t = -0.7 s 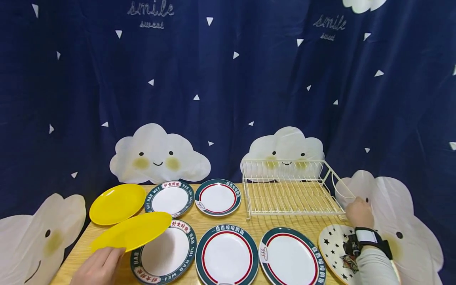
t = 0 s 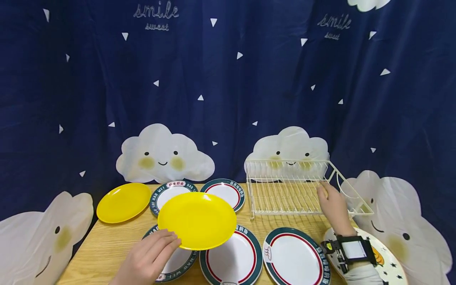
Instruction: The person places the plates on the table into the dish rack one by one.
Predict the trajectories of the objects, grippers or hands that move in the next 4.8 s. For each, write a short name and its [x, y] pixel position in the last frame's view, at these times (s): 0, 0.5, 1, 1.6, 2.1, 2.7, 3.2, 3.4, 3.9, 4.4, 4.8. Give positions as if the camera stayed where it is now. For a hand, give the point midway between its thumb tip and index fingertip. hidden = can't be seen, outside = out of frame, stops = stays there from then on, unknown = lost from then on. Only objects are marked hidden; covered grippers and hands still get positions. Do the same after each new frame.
large yellow plate: [197, 221] [220, 232] [222, 235] [252, 222] [305, 200] [338, 182] [349, 172] [351, 169] [349, 174] [345, 186] [342, 188]
left hand: [180, 247] [200, 253] [201, 257] [207, 255] [213, 242] [246, 207] [257, 200] stops
right hand: [322, 184] [264, 217] [255, 233] [283, 221] [332, 205] [365, 191] [376, 180] [378, 179] [369, 178] [365, 186] [361, 191]

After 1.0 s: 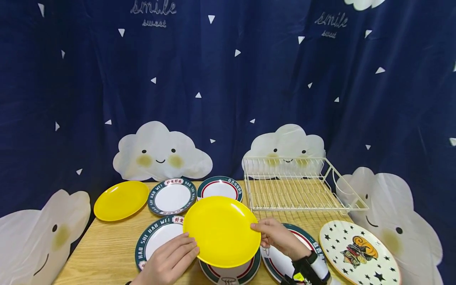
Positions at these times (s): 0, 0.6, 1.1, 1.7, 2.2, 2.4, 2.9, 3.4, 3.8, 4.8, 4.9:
large yellow plate: [222, 231] [251, 218] [302, 197] [334, 178] [345, 169] [347, 166] [345, 171] [341, 182] stops
left hand: [201, 253] [207, 252] [212, 238] [244, 204] [255, 197] stops
right hand: [253, 229] [281, 217] [329, 202] [360, 187] [371, 177] [373, 176] [364, 175] [360, 182] [357, 187] [365, 199] [366, 200]

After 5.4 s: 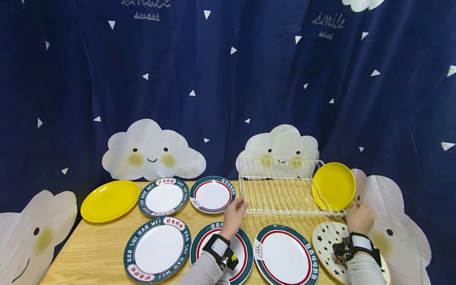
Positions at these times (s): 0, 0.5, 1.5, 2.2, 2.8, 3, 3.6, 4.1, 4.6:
small teal-rimmed plate with red ring: [213, 195] [213, 195] [212, 194] [210, 192] [212, 186] [220, 184] [247, 201] [256, 205] [290, 194]
left hand: [247, 199] [222, 208] [208, 210] [207, 199] [209, 195] [215, 197] [233, 215] [235, 217] [235, 208]
right hand: [358, 205] [358, 205] [359, 206] [359, 206] [361, 201] [342, 191] [276, 205] [284, 208] [312, 206]

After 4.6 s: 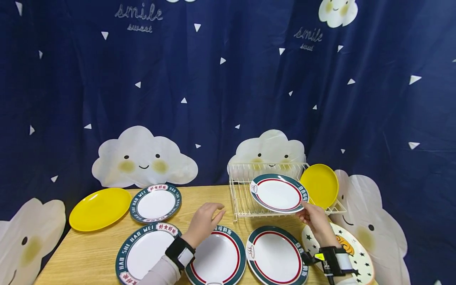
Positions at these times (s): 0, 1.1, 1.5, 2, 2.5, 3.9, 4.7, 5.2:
small teal-rimmed plate with red ring: [279, 194] [314, 177] [318, 180] [311, 184] stops
left hand: [227, 209] [240, 203] [240, 202] [240, 202] [239, 202] [240, 202] [212, 207] [160, 203]
right hand: [300, 204] [336, 189] [334, 184] [328, 188] [324, 191] [328, 217] stops

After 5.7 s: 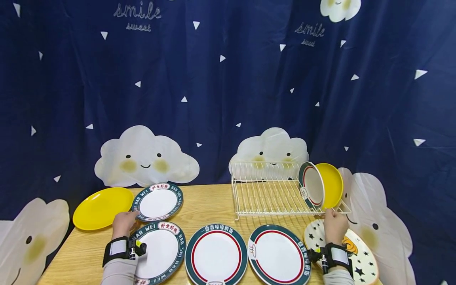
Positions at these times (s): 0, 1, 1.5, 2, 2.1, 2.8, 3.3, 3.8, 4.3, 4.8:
small white plate with lettered teal rim: [157, 202] [157, 201] [161, 198] [177, 192] [182, 189] [223, 192] [240, 200] [254, 201] [283, 184] [306, 168]
left hand: [137, 213] [142, 213] [148, 203] [160, 199] [164, 197] [203, 199] [220, 207] [230, 209] [234, 203] [240, 201]
right hand: [330, 216] [330, 215] [330, 215] [329, 212] [329, 211] [284, 202] [268, 210] [281, 207] [307, 197] [328, 185]

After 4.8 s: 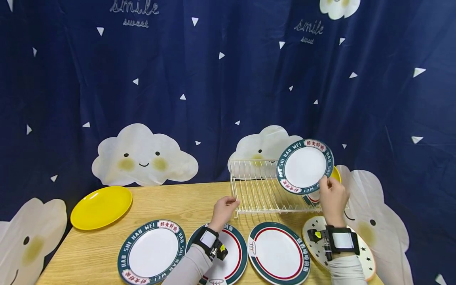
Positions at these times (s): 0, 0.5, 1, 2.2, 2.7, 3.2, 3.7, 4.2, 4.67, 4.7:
small white plate with lettered teal rim: [306, 166] [309, 175] [307, 183] stops
left hand: [240, 200] [240, 200] [240, 200] [240, 200] [240, 199] [239, 199] [218, 201] [152, 200] [101, 225] [100, 226]
right hand: [327, 183] [325, 179] [321, 185] [319, 197] [328, 210] stops

